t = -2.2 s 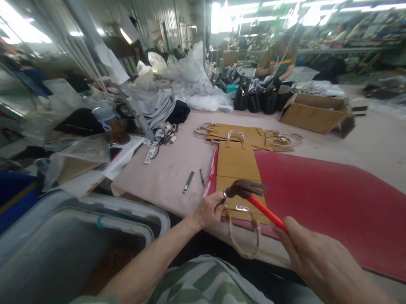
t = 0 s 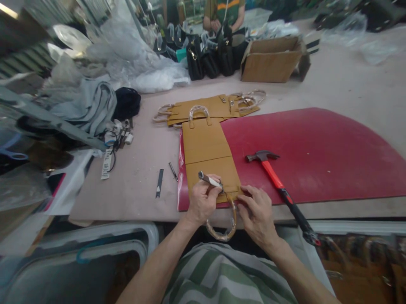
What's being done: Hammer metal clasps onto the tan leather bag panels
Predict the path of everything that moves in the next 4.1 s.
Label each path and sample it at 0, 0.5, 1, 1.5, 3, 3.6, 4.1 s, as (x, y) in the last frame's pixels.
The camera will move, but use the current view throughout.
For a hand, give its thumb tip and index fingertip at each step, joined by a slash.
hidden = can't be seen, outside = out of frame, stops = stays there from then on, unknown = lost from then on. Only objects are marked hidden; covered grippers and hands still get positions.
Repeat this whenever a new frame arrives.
two-pronged metal punch: (211, 181) (223, 177) (226, 176) (228, 175) (238, 181) (242, 183) (242, 184)
left hand: (218, 186)/(220, 184) (227, 184)/(229, 182) (228, 184)/(231, 182) (229, 184)/(233, 183) (235, 187)/(237, 186) (237, 189)/(240, 188) (238, 190)/(241, 189)
right hand: (242, 204)/(237, 199) (243, 204)/(239, 199) (247, 202)/(242, 196) (247, 201)/(242, 198) (242, 214)/(236, 208) (284, 199)/(284, 190) (275, 196)/(275, 196)

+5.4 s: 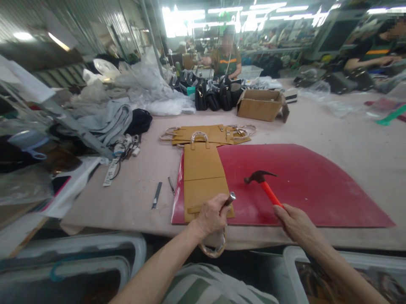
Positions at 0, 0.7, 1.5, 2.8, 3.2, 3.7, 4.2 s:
claw hammer with red and black handle: (277, 203) (267, 202) stops
two-pronged metal punch: (229, 200) (176, 166) (146, 192) stops
left hand: (226, 206)/(231, 205) (185, 172)/(184, 178) (198, 209)/(197, 210) (185, 218)/(194, 214) (186, 224)/(196, 218) (185, 224)/(195, 217) (161, 200)/(166, 197)
right hand: (277, 203)/(282, 217) (229, 215)/(229, 209) (225, 205)/(222, 206) (229, 212)/(224, 215) (228, 213)/(227, 216) (231, 213)/(224, 212) (229, 213)/(224, 210)

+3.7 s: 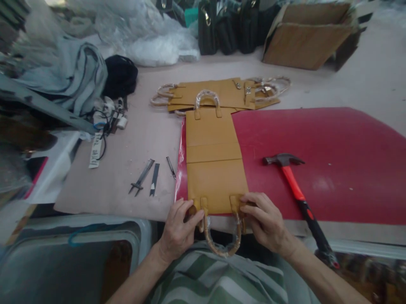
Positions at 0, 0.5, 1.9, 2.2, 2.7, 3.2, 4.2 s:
claw hammer with red and black handle: (298, 194) (298, 194) (298, 194) (298, 194) (298, 194) (298, 194) (356, 262)
two-pronged metal punch: (143, 177) (143, 177) (225, 187) (236, 196) (239, 197) (240, 192) (247, 193)
left hand: (191, 218)/(202, 213) (160, 190)/(165, 186) (233, 193)/(231, 189) (242, 198)/(244, 193) (244, 198)/(246, 194) (245, 195)/(248, 193) (245, 197)/(254, 197)
right hand: (250, 212)/(242, 211) (248, 212)/(241, 209) (261, 210)/(254, 211) (262, 211)/(255, 211) (265, 212)/(258, 212) (288, 208)/(282, 207) (378, 279)/(368, 279)

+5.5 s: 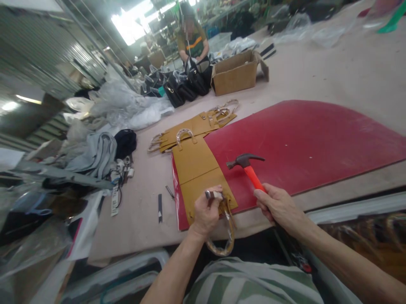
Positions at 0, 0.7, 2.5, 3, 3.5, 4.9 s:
claw hammer with red and black handle: (260, 191) (263, 196) (258, 183) stops
two-pronged metal punch: (215, 195) (209, 187) (157, 192) (152, 197) (151, 197) (152, 204)
flat dark metal chisel: (160, 208) (160, 208) (160, 208) (160, 208) (160, 208) (178, 203)
left hand: (218, 195)/(219, 192) (216, 190)/(215, 188) (164, 193)/(163, 191) (151, 204)/(149, 202) (153, 203)/(154, 205) (180, 204)/(178, 198)
right hand: (253, 190)/(260, 198) (255, 196)/(262, 204) (250, 184)/(259, 190) stops

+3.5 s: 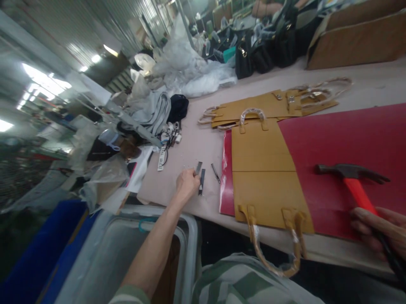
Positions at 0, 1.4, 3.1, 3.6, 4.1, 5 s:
claw hammer with red and black handle: (367, 209) (371, 214) (373, 216) (374, 217) (380, 218) (337, 211)
flat dark metal chisel: (202, 181) (233, 190) (257, 205) (260, 208) (263, 207) (266, 212)
left hand: (198, 176)/(198, 178) (235, 192)/(232, 184) (261, 209)/(263, 208) (263, 212)/(268, 210) (266, 212)/(269, 210) (267, 214)/(273, 213)
right hand: (350, 212)/(358, 218) (350, 209)/(363, 222) (354, 211)/(363, 222) (354, 211)/(363, 222) (368, 216)/(380, 238) unknown

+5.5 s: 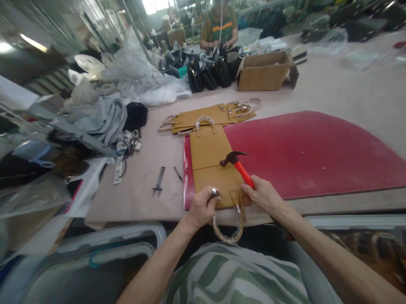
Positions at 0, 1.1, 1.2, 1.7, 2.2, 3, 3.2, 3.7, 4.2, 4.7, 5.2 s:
claw hammer with red and black handle: (250, 183) (247, 185) (247, 185) (246, 185) (245, 186) (246, 186) (248, 183) (271, 201) (255, 188) (245, 181) (242, 180)
flat dark metal chisel: (215, 193) (211, 193) (213, 198) (208, 191) (214, 193) (218, 191) (220, 192) (223, 192) (223, 190) (222, 193) (168, 173)
left hand: (217, 196)/(220, 194) (214, 195)/(217, 193) (214, 196)/(217, 194) (212, 193)/(215, 191) (217, 194)/(219, 192) (220, 193)/(224, 192) (221, 195)/(225, 193) (221, 197)/(225, 194) (222, 197)/(226, 194) (222, 197)/(225, 195) (173, 173)/(174, 176)
right hand: (244, 185)/(249, 189) (242, 187)/(247, 189) (242, 187)/(247, 189) (241, 187)/(247, 189) (242, 188)/(246, 189) (241, 187)/(246, 189) (244, 184)/(249, 189) (278, 214)/(285, 221) unknown

